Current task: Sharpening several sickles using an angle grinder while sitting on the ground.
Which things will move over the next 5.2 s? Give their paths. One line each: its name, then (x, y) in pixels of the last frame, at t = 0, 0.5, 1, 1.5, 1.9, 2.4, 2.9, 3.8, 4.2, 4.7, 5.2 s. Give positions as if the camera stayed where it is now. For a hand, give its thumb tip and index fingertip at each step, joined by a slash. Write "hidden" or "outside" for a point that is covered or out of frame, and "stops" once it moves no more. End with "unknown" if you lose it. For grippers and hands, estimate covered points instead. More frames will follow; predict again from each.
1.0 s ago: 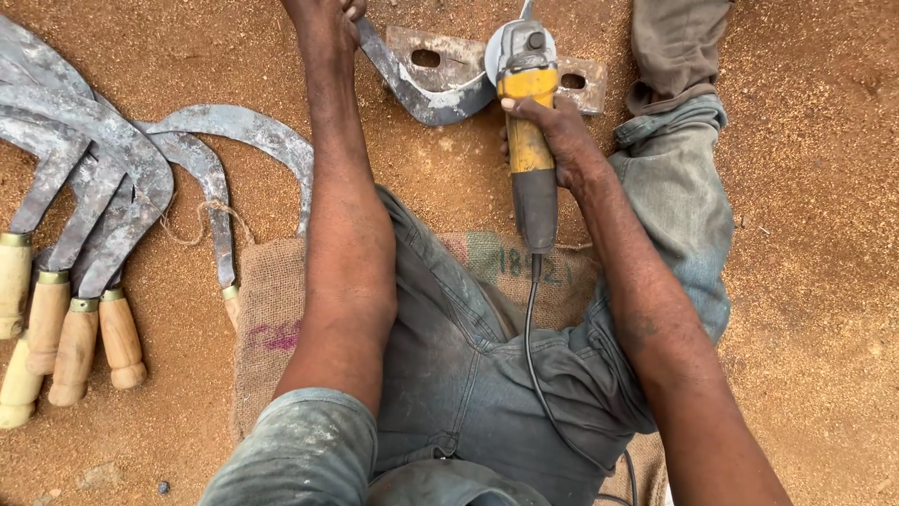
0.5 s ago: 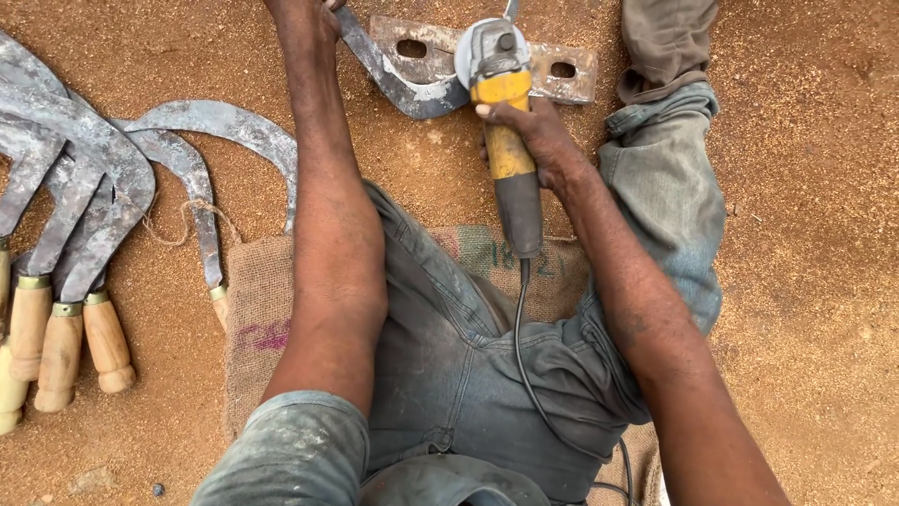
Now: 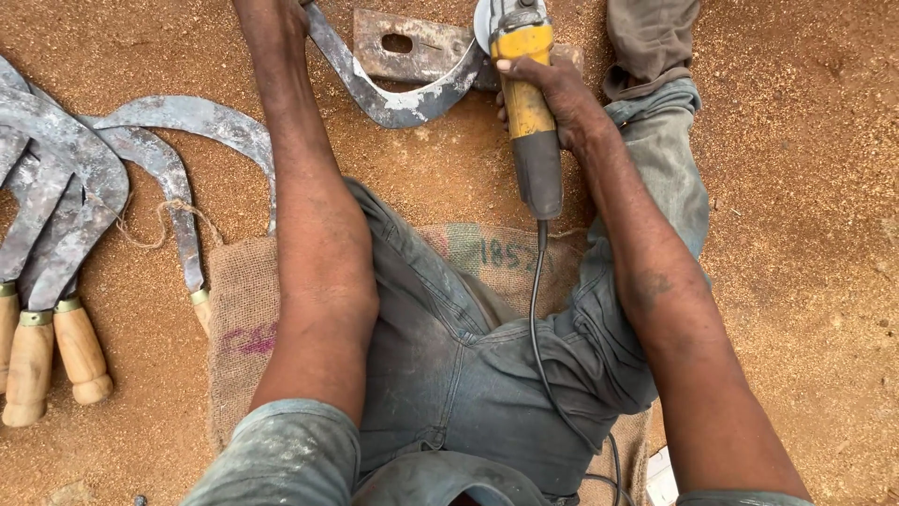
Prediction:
yellow and black angle grinder: (528, 98) (523, 102) (508, 129) (552, 82) (614, 147) (558, 183) (502, 193) (472, 188) (471, 180) (464, 177) (468, 170)
sickle with wooden handle: (362, 93) (361, 95) (364, 90) (366, 86) (399, 44) (391, 133) (385, 125) (402, 133) (401, 124) (400, 118) (396, 117)
left hand: outside (236, 11)/(280, 33) unknown
right hand: (500, 78)/(499, 74) (500, 75)/(500, 71) (487, 99)/(489, 90) (539, 46)/(534, 47) (635, 100)/(607, 83) (560, 156)/(541, 131) (487, 169)/(478, 147) (450, 172)/(445, 150) (446, 171)/(446, 150) (439, 157)/(440, 142) (446, 153)/(442, 137)

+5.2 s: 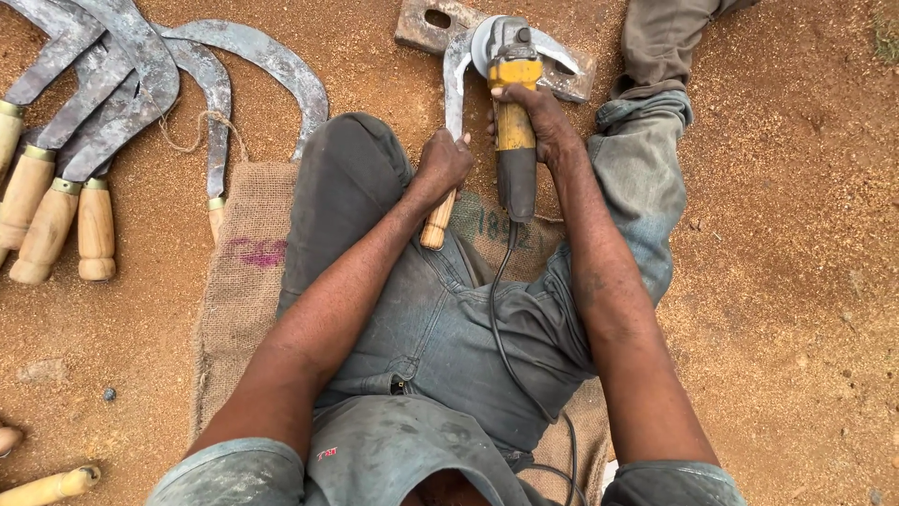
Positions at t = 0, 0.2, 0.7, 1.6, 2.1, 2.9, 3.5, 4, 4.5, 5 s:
yellow and black angle grinder: (514, 121) (510, 127) (517, 111) (506, 127) (506, 130) (516, 105) (522, 111) (563, 119) (592, 136) (577, 151)
sickle with wooden handle: (454, 79) (455, 77) (455, 77) (452, 76) (456, 77) (456, 62) (455, 63) (455, 52) (425, 37) outside
left hand: (462, 142)/(454, 147) (464, 138)/(456, 145) (463, 139)/(456, 146) (464, 135)/(460, 145) (468, 138)/(461, 142) (467, 137)/(460, 142) (468, 138)/(461, 145) (466, 137)/(459, 143) (480, 113)/(469, 128) outside
right hand: (501, 95)/(495, 91) (493, 105)/(488, 97) (504, 79)/(503, 78) (492, 100)/(492, 90) (492, 97)/(489, 91) (511, 76)/(509, 77) (517, 79)/(515, 79) (565, 87)/(559, 89) (596, 107)/(583, 104) (587, 113)/(572, 104)

